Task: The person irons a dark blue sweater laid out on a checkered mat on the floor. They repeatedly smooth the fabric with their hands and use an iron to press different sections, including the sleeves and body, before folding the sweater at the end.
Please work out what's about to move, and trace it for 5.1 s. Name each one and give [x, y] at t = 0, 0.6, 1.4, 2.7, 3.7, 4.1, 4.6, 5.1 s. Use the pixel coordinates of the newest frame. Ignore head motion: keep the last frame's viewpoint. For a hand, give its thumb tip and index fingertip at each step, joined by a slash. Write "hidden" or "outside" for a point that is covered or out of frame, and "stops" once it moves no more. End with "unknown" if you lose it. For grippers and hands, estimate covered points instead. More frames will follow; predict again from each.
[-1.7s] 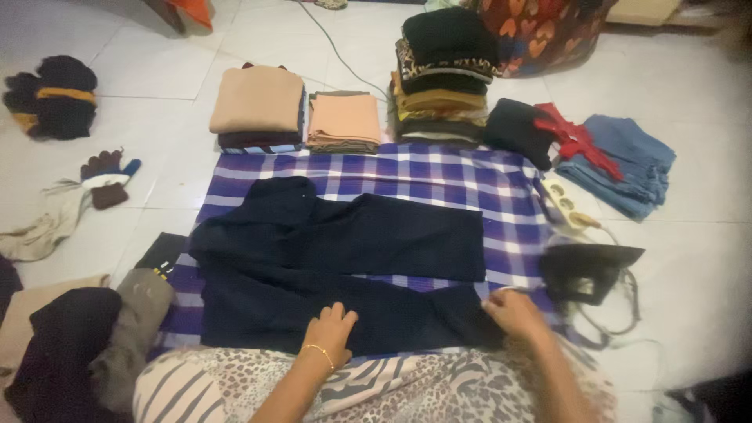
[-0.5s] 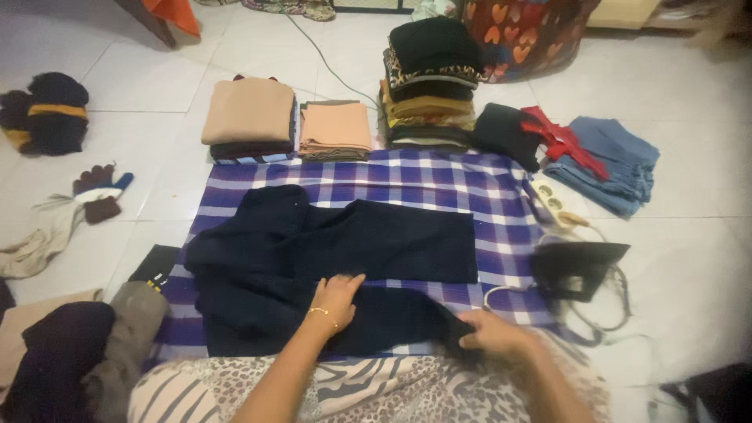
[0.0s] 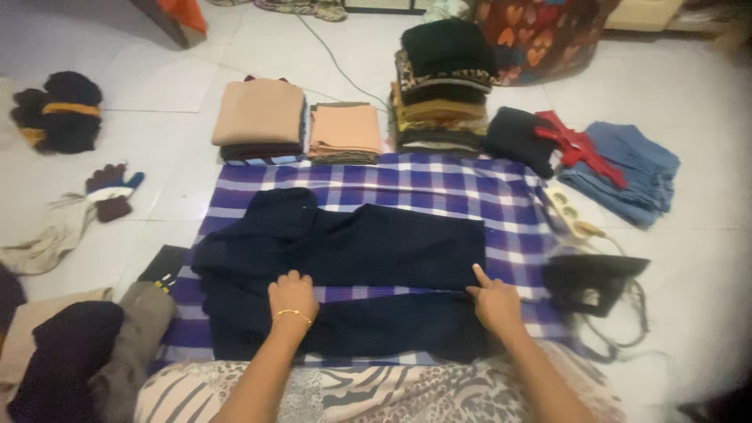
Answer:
dark navy garment: [335, 268] [333, 274] [375, 270] [311, 166] [303, 267] stops
left hand: [308, 295]/[305, 285] [219, 273]/[196, 266] [249, 262]/[254, 244] [153, 178]/[171, 177] [322, 235]/[323, 216] [313, 225]/[312, 220] [367, 247]/[366, 226] [357, 251]/[347, 225]
right hand: [480, 298]/[471, 290] [511, 254]/[509, 248] [640, 226]/[643, 214] [515, 188]/[510, 182] [470, 240]/[472, 229] [482, 248]/[481, 236] [415, 247]/[417, 228] [468, 254]/[479, 230]

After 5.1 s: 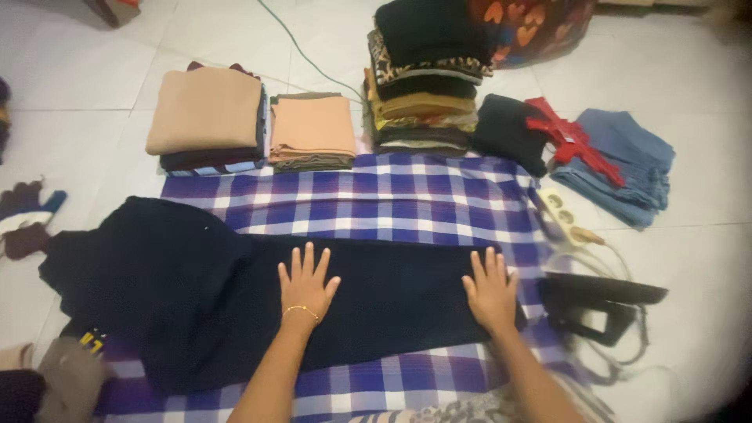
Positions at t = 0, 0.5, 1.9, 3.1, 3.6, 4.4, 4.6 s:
black corded iron: [596, 305] [596, 305] [596, 305] [462, 298] [398, 309] [468, 296] [493, 295]
left hand: [337, 279]/[325, 248] [432, 351]/[407, 293] [481, 335]/[481, 311] [353, 287]/[337, 257] [352, 288]/[340, 257] [361, 288]/[346, 259] [361, 288]/[346, 259]
right hand: [464, 277]/[475, 248] [481, 284]/[490, 271] [514, 316]/[526, 310] [467, 281]/[487, 281] [386, 290]/[404, 292] [463, 271]/[483, 273] [489, 268]/[510, 270]

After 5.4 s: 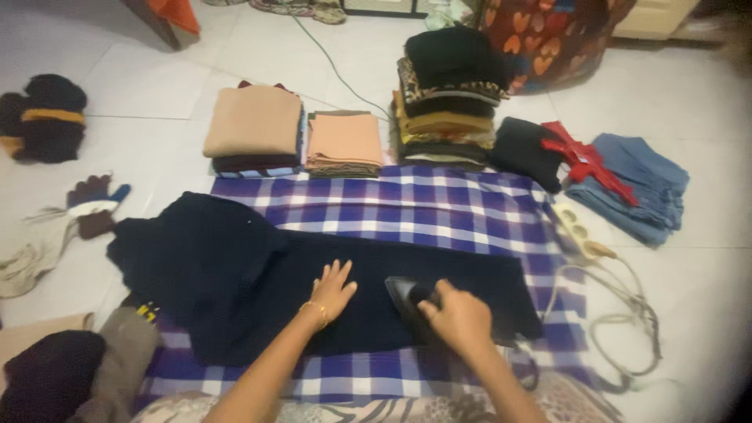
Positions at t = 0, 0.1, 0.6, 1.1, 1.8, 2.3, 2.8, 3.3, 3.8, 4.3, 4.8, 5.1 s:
dark navy garment: [300, 286] [309, 280] [299, 281] [306, 284] [304, 286] [302, 285] [312, 293] [307, 294] [300, 289] [319, 276] [379, 268] [387, 270]
black corded iron: [423, 305] [392, 324] [346, 299] [367, 272] [506, 306] [631, 316] [643, 332] [653, 333] stops
left hand: [355, 287]/[348, 262] [337, 311]/[322, 279] [336, 348]/[300, 287] [335, 350]/[301, 287] [335, 347]/[301, 285] [389, 331]/[381, 294] [495, 355]/[504, 345] [463, 371]/[478, 351] [445, 384]/[451, 347] [347, 320]/[356, 291] [379, 326]/[381, 324] [340, 307]/[331, 291]
right hand: [420, 304]/[440, 299] [391, 324]/[412, 313] [347, 296]/[365, 285] [370, 250]/[390, 249] [501, 279]/[526, 279] [628, 302]/[626, 311] [595, 336]/[604, 330] [567, 333]/[575, 335] [507, 326]/[517, 323] [552, 263]/[554, 240] [564, 225]/[585, 210] [407, 290]/[407, 281]

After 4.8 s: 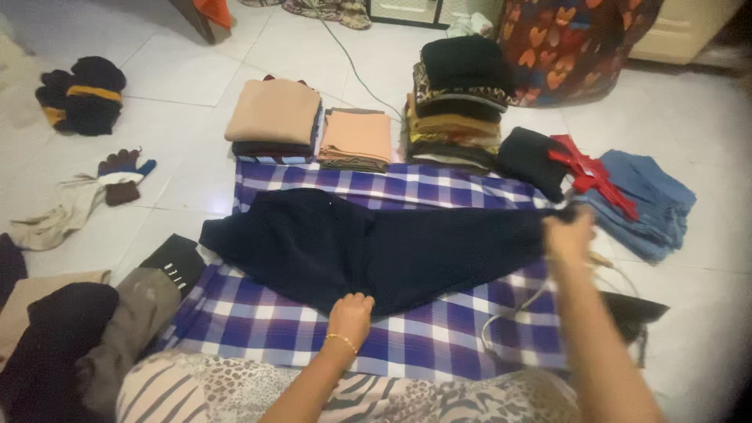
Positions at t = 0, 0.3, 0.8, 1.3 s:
dark navy garment: [370, 253] [377, 255] [398, 255] [386, 255]
left hand: [366, 308]/[369, 307] [331, 286]/[323, 271] [246, 250]/[241, 235] [240, 242]/[225, 227]
right hand: [547, 222]/[568, 209] [395, 275]/[396, 267] [302, 230]/[307, 224] [301, 196]/[308, 174]

